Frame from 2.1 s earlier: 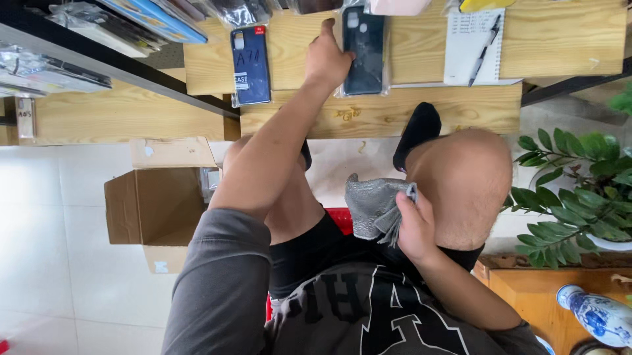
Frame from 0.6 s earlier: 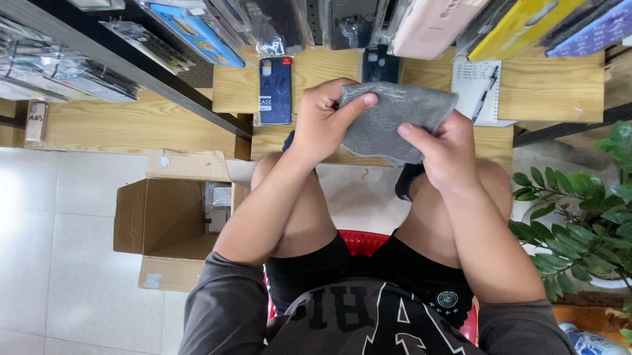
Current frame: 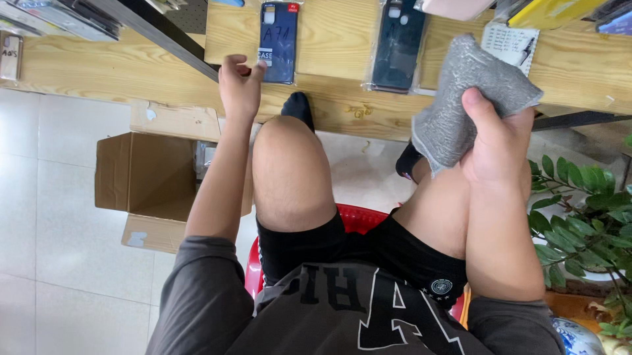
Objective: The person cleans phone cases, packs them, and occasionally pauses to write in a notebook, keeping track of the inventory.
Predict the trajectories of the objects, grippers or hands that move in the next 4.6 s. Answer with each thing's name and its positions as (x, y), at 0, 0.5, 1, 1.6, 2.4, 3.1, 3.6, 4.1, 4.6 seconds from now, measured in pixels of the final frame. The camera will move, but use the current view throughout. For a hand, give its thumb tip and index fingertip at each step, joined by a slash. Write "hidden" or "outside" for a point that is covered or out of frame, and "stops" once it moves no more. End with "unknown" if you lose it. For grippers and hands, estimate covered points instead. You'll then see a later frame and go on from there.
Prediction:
gray cleaning cloth: (466, 94) (470, 100) (422, 111) (415, 116) (373, 134) (360, 189) (413, 189) (371, 141) (371, 151)
navy A71 phone case in plastic sleeve: (278, 42) (254, 71) (226, 59) (352, 123) (360, 176) (351, 129) (348, 127) (359, 169) (357, 149)
left hand: (266, 59)/(248, 56) (249, 110)/(248, 90) (253, 134)/(218, 73) (320, 158)/(333, 118) (367, 195)/(374, 147) (312, 201)/(327, 125) (343, 162)/(325, 110) (355, 198)/(362, 174) (336, 210)/(352, 150)
right hand: (472, 98)/(482, 71) (473, 99)/(485, 78) (425, 98)/(433, 94) (416, 90)/(416, 93) (338, 202)/(338, 140) (329, 225)/(322, 197) (432, 195)/(440, 165) (340, 185)/(315, 153) (331, 199)/(320, 158)

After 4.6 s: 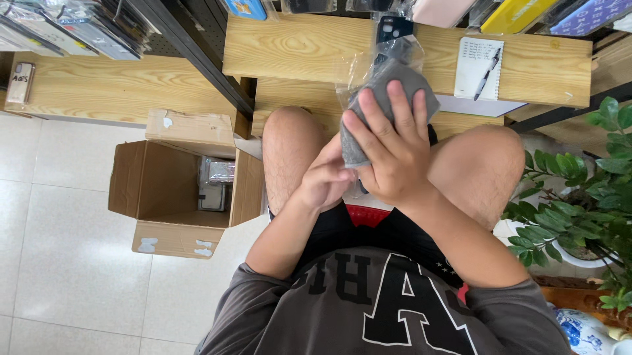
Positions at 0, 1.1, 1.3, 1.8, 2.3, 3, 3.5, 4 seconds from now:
gray cleaning cloth: (387, 104) (415, 138) (409, 88) (373, 145) (414, 119) (401, 155) (420, 169) (354, 168)
navy A71 phone case in plastic sleeve: (367, 123) (345, 110) (368, 132) (332, 114) (338, 125) (335, 125) (354, 126) (339, 127)
left hand: (351, 179)/(363, 125) (341, 135)/(332, 101) (361, 159)/(360, 126) (326, 134)/(320, 108) (349, 142)/(336, 118) (344, 142)/(332, 121) (360, 149)/(350, 128) (300, 140)/(334, 129)
right hand: (354, 151)/(345, 115) (440, 131)/(433, 120) (400, 119)/(411, 77) (371, 160)/(376, 132) (426, 120)/(421, 104) (393, 141)/(384, 132) (406, 153)/(401, 146) (348, 220)/(325, 200)

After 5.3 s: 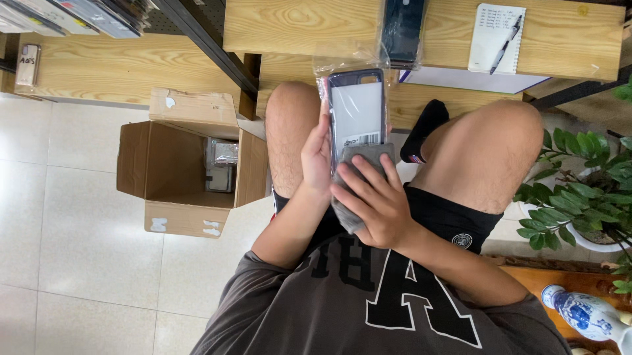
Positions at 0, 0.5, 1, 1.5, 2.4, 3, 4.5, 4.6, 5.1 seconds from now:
gray cleaning cloth: (359, 176) (399, 112) (449, 105) (400, 123) (386, 134) (423, 135) (421, 133) (443, 121) (370, 142)
navy A71 phone case in plastic sleeve: (357, 128) (370, 166) (378, 160) (377, 170) (383, 173) (388, 176) (368, 148) (370, 146) (362, 120)
left hand: (322, 118)/(350, 97) (361, 151)/(375, 117) (368, 170)/(385, 121) (369, 171)/(390, 156) (373, 178)/(383, 152) (384, 177)/(398, 117) (337, 132)/(376, 129) (339, 135)/(376, 133) (314, 121)/(366, 120)
right hand: (346, 223)/(329, 191) (357, 158)/(359, 117) (487, 107)/(473, 85) (373, 153)/(362, 121) (350, 186)/(333, 149) (430, 126)/(411, 108) (467, 110)/(440, 109) (486, 120)/(481, 100) (341, 191)/(327, 162)

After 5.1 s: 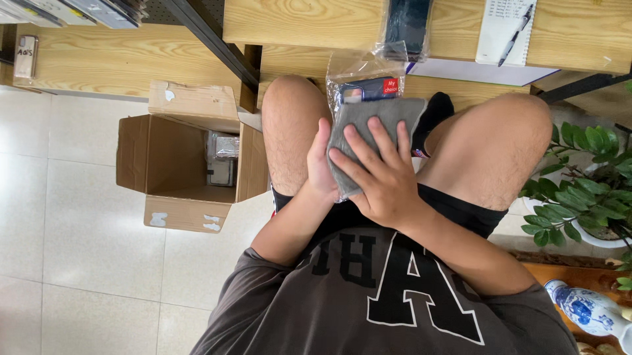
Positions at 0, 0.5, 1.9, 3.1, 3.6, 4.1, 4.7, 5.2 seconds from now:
gray cleaning cloth: (373, 136) (369, 176) (447, 142) (395, 125) (477, 91) (481, 94) (462, 115) (450, 128)
navy A71 phone case in plastic sleeve: (365, 113) (359, 121) (373, 129) hidden (375, 134) (374, 89) (404, 12) (400, 16)
left hand: (316, 114)/(369, 113) (336, 120)/(388, 108) (370, 145)/(354, 87) (377, 163)/(384, 152) (373, 133)/(374, 98) (373, 49)/(377, 57) outside outside
right hand: (343, 186)/(329, 156) (366, 213)/(338, 201) (458, 174)/(460, 149) (369, 169)/(353, 137) (526, 90)/(513, 77) (541, 92)/(523, 67) (516, 110)/(490, 97) (499, 121)/(467, 112)

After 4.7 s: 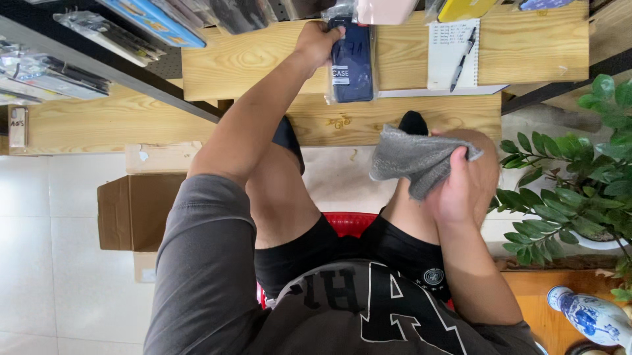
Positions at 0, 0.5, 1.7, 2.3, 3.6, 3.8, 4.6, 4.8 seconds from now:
gray cleaning cloth: (417, 160) (410, 172) (525, 60) stops
navy A71 phone case in plastic sleeve: (352, 61) (351, 62) (353, 63) (357, 60) (282, 184) (277, 190) (251, 159) (251, 167)
stack of packaged phone cases: (354, 65) (354, 65) (354, 65) (357, 64) (273, 163) (268, 170) (268, 142) (268, 154)
left hand: (349, 27)/(339, 38) (344, 22)/(327, 49) (327, 50)/(318, 73) (356, 43)/(337, 51) (284, 220)/(221, 169) (280, 222)/(215, 171) (191, 131)/(230, 117) (184, 147)/(228, 116)
right hand: (464, 154)/(441, 140) (453, 163)/(425, 151) (562, 66)/(552, 69) (363, 70)/(386, 75) (277, 201)/(271, 188) (270, 211)/(264, 184) (342, 139)/(339, 126) (335, 132)/(344, 124)

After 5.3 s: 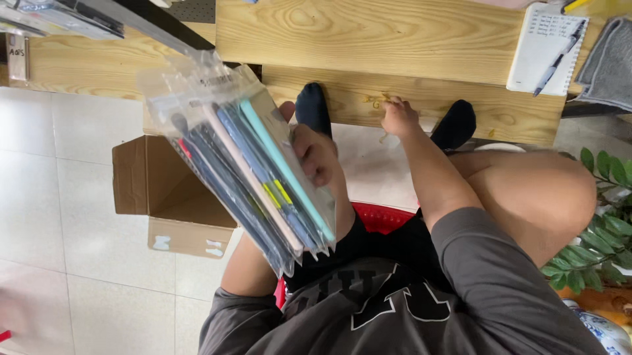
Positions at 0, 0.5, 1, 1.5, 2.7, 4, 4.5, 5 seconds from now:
navy A71 phone case in plastic sleeve: (229, 202) (233, 218) (271, 171) (323, 145) (333, 155) (344, 170) (338, 178) (340, 177)
stack of packaged phone cases: (255, 173) (260, 187) (291, 145) (353, 129) (366, 140) (378, 156) (379, 167) (384, 163)
yellow rubber band: hidden (370, 102) (357, 109) (420, 62) (442, 86) (482, 109) (474, 135) hidden
left hand: (269, 146)/(288, 110) (274, 136)/(298, 166) (253, 124)/(301, 110) (309, 111)/(339, 118) (324, 123)/(362, 118) (334, 145)/(375, 142) (338, 160)/(375, 151) (334, 156)/(376, 153)
right hand: (383, 121)/(378, 106) (369, 107)/(373, 104) (359, 111)/(351, 116) (417, 74)/(417, 60) (447, 96)/(440, 92) (487, 112)/(497, 79) (486, 150)/(492, 75) (446, 211)/(432, 183)

